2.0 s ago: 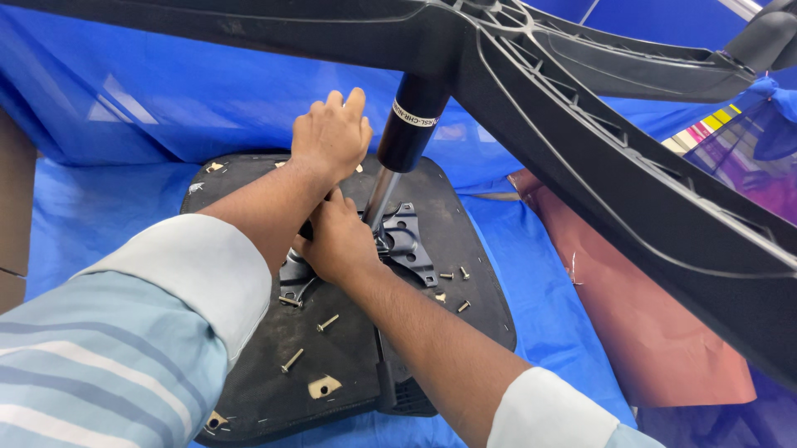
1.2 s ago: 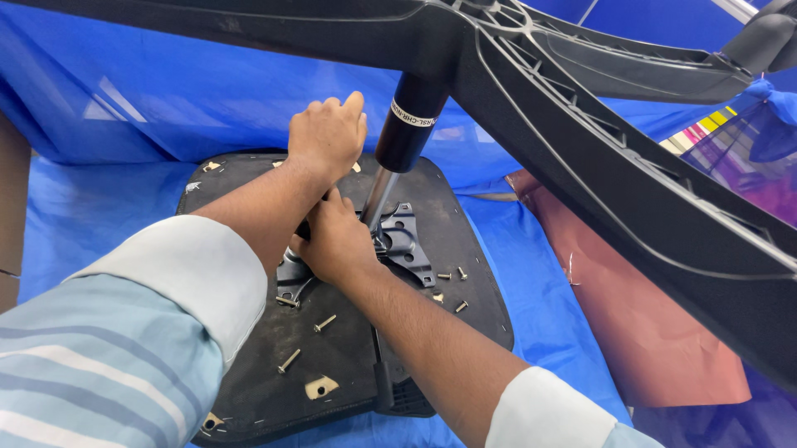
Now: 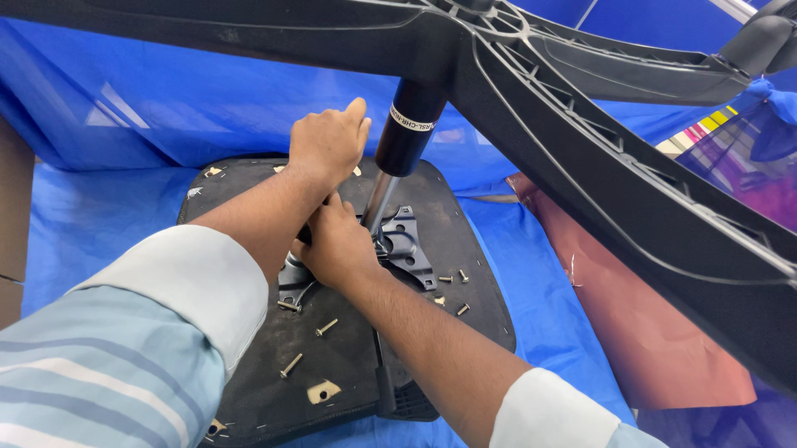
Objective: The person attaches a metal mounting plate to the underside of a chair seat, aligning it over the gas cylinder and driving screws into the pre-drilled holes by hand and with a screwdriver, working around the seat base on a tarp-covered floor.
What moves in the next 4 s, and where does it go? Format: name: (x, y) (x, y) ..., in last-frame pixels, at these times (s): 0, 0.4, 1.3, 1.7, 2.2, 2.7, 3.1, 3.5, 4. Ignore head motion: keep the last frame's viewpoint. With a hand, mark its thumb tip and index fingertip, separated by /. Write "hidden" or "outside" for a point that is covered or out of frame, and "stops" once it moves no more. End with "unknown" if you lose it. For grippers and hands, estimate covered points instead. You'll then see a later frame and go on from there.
screwdriver with clear and black handle: hidden hidden (262, 167) (255, 251) (263, 281) stops
left hand: (364, 122)/(351, 124) (365, 126)/(352, 126) (263, 170)/(258, 149) (263, 298)/(260, 265) (238, 238)/(235, 218) (334, 171)/(346, 156) (320, 178)/(352, 165) (334, 177)/(355, 167) (342, 167)/(355, 160)
right hand: (290, 246)/(307, 221) (289, 245)/(308, 224) (291, 250)/(289, 199) (289, 250)/(288, 201) (291, 249)/(289, 198) (293, 244)/(298, 187) (290, 244)/(300, 178) (293, 241)/(302, 186) (289, 241)/(295, 187)

